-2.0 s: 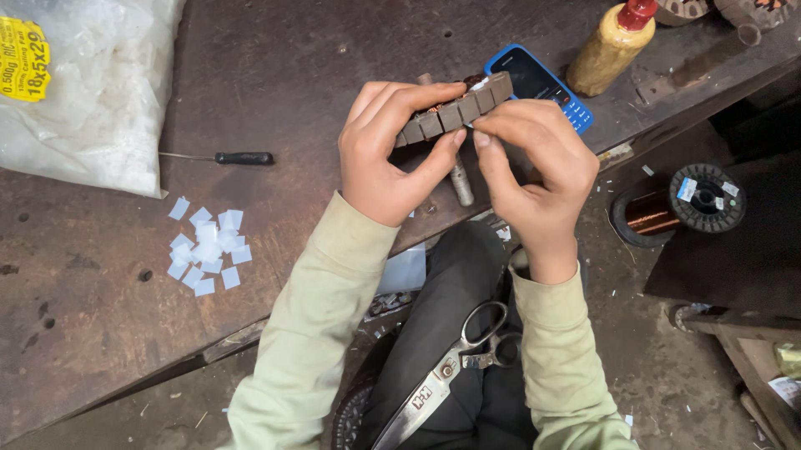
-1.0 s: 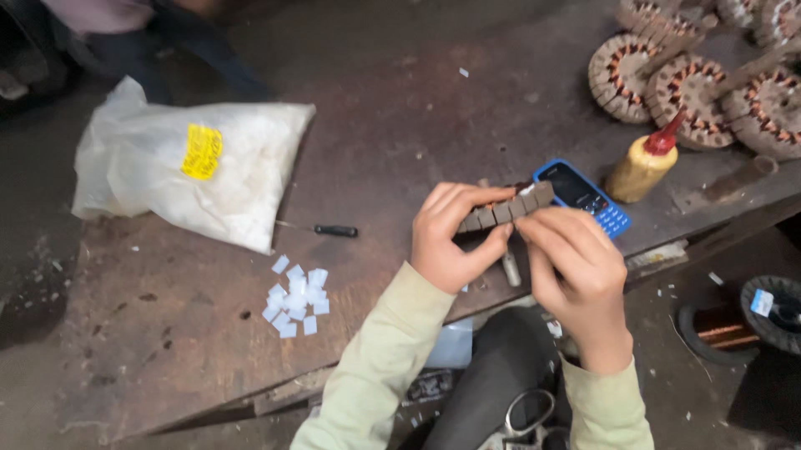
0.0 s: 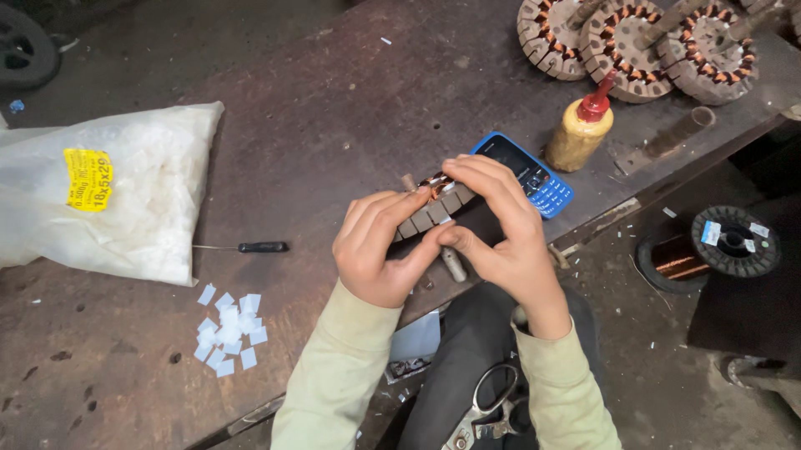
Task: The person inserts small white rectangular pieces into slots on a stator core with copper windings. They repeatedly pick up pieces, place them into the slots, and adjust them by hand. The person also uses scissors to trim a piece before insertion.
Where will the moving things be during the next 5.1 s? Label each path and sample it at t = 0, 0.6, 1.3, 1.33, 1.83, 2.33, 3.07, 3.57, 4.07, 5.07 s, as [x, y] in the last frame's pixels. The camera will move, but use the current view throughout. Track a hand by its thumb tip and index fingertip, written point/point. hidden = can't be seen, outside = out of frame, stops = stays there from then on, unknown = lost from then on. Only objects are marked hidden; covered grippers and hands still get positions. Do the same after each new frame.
stator core with copper windings: [434, 209] [430, 212] [431, 204] [431, 205] [429, 207] [432, 209] [449, 192] [443, 173] [447, 178] [456, 176]
small white insulation piece: [446, 221] [434, 203] [440, 210] [441, 211] hidden hidden hidden [488, 161] hidden hidden
left hand: [446, 226]/[422, 195] [442, 234]/[416, 194] [457, 243]/[423, 200] [458, 244]/[423, 201] [451, 246]/[432, 206] [441, 243]/[426, 206] [456, 218]/[445, 182] [459, 193]/[449, 157] [456, 200]/[451, 170] [457, 198]/[455, 170]
right hand: [433, 236]/[452, 169] [437, 227]/[454, 180] [443, 243]/[461, 189] [443, 244]/[461, 189] [440, 250]/[456, 191] [435, 255]/[454, 188] unknown

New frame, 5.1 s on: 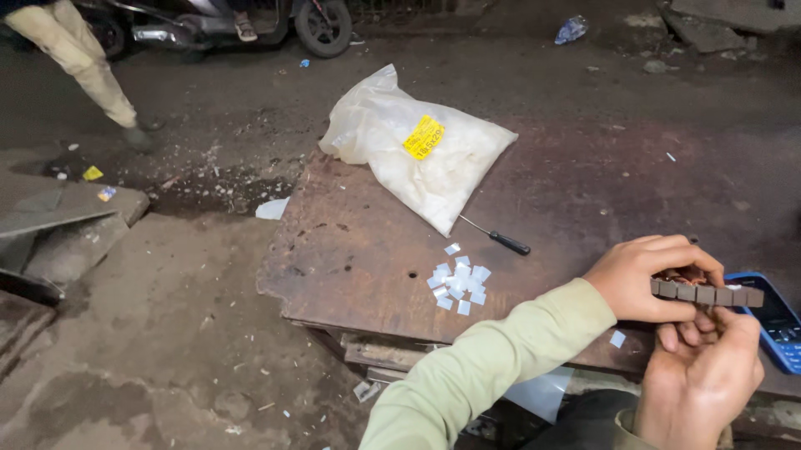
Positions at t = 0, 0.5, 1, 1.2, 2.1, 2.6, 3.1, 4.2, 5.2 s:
stator core with copper windings: [705, 291] [703, 290] [689, 288] stops
small white insulation piece: hidden [728, 329] outside outside outside outside [506, 361] [530, 401] outside
left hand: [694, 309]/[708, 286] [691, 313]/[710, 280] outside/[658, 435] outside outside outside [504, 375]/[507, 355] [515, 409]/[513, 383] outside
right hand: [727, 312]/[715, 311] [747, 343]/[733, 336] [649, 444]/[659, 449] outside outside outside outside outside outside

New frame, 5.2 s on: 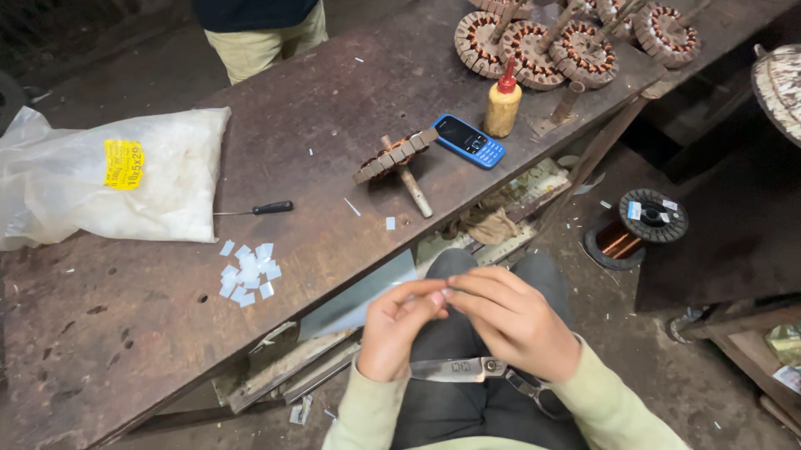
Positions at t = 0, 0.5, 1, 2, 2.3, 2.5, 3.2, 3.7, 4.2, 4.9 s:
stator core with copper windings: [397, 156] [397, 156] [402, 161] [405, 161] [408, 159] [406, 160] [404, 175] stops
small white insulation piece: [447, 290] [415, 172] [431, 153] [418, 164] [417, 164] [416, 163] hidden hidden hidden hidden
left hand: [435, 300]/[441, 286] [407, 182]/[396, 158] [409, 174]/[398, 142] [412, 170]/[401, 141] [409, 174]/[401, 140] [415, 178]/[401, 141] [410, 191]/[392, 159] [414, 189]/[392, 158] [416, 190]/[392, 158] [401, 187]/[389, 153]
right hand: [473, 314]/[458, 294] [442, 176]/[432, 167] [444, 158]/[444, 148] [432, 179]/[423, 163] [431, 181]/[420, 161] [429, 163]/[430, 150] [412, 197]/[408, 147] [413, 195]/[410, 146] [411, 194]/[410, 148] [418, 175]/[411, 123]

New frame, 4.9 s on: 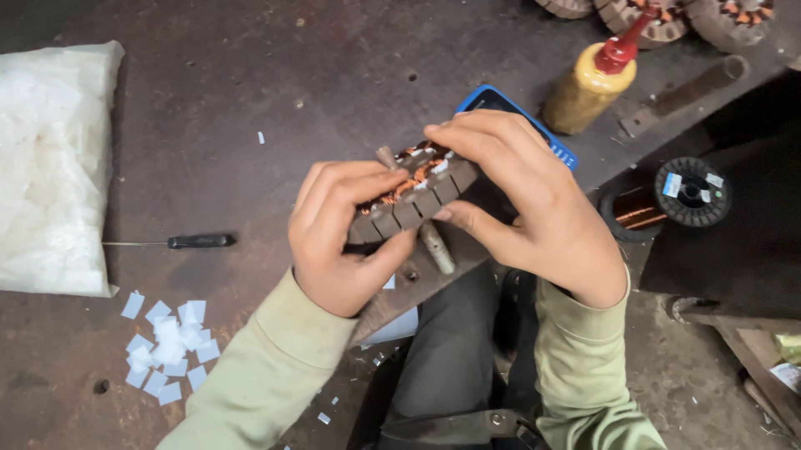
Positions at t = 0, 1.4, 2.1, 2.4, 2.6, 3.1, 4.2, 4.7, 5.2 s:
stator core with copper windings: [413, 198] [414, 204] [418, 200] [422, 203] [418, 207] [420, 208] [375, 232] stops
small white insulation piece: hidden hidden hidden hidden hidden hidden [312, 69] [328, 86] [323, 92]
left hand: [410, 227]/[393, 179] [422, 217]/[412, 170] [442, 203]/[426, 160] [456, 191]/[435, 151] [452, 191]/[431, 152] [453, 190]/[431, 152] [309, 85]/[318, 63] [310, 93]/[323, 71] [315, 103]/[320, 91]
right hand: [441, 217]/[438, 132] [468, 201]/[459, 169] [457, 230]/[446, 195] [269, 407]/[231, 396] [232, 386]/[202, 333] [294, 396]/[266, 356] [324, 79]/[338, 75] [331, 89]/[337, 76] [329, 103]/[333, 94]

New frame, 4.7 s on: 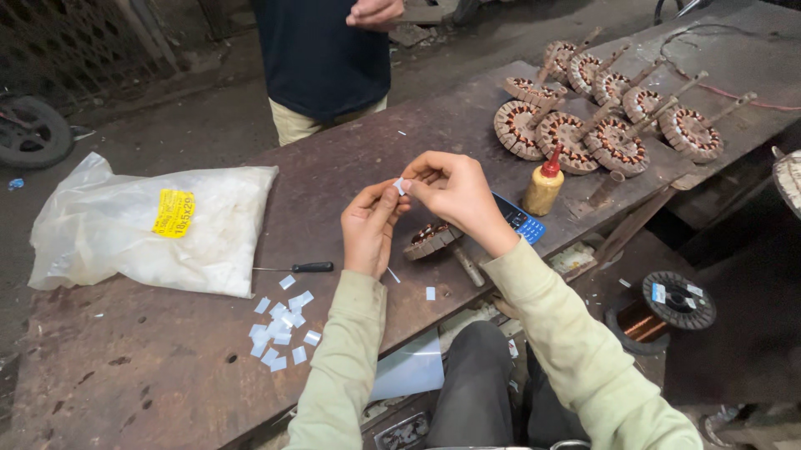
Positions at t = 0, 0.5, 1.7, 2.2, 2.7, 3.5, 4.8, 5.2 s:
stator core with copper windings: [436, 239] [436, 239] [436, 239] [436, 239] [436, 239] [436, 239] [454, 229] [460, 226]
small white insulation piece: [400, 186] [399, 188] [401, 182] [399, 180] [400, 186] [397, 185] [481, 235] [482, 235]
left hand: [389, 191]/[396, 182] [392, 196]/[394, 190] [398, 194]/[396, 172] [393, 189]/[397, 177] [395, 192]/[397, 185] [391, 189]/[393, 183] [461, 251]/[456, 218] [460, 250]/[460, 217]
right hand: [405, 184]/[408, 180] [404, 190]/[406, 187] [406, 183]/[404, 178] [405, 181]/[405, 180] [407, 188]/[404, 184] [403, 189]/[401, 184] [492, 240]/[495, 234] [493, 245]/[495, 237]

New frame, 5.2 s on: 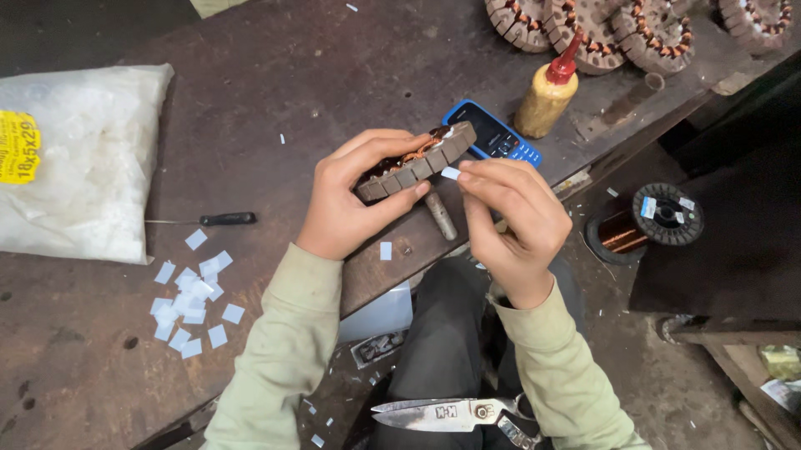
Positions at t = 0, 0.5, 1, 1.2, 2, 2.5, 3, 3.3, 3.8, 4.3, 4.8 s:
small white insulation piece: [451, 172] [442, 179] [442, 177] [443, 176] [440, 176] [436, 178] [433, 176] [431, 175] [428, 174] hidden hidden
left hand: [420, 191]/[419, 144] [426, 188]/[417, 151] [429, 187]/[421, 149] [428, 187]/[421, 149] [427, 190]/[420, 148] [434, 192]/[418, 153] [427, 198]/[413, 158] [428, 204]/[412, 162] [430, 205]/[414, 161] [433, 204]/[414, 164] [424, 202]/[410, 159]
right hand: [466, 184]/[468, 177] [461, 193]/[457, 185] [455, 195]/[450, 183] [453, 195]/[449, 183] [454, 196]/[444, 181] [458, 181]/[457, 167] [431, 213]/[430, 144] [430, 219]/[432, 151] [430, 218]/[434, 153] [433, 215]/[428, 152] [431, 224]/[423, 148]

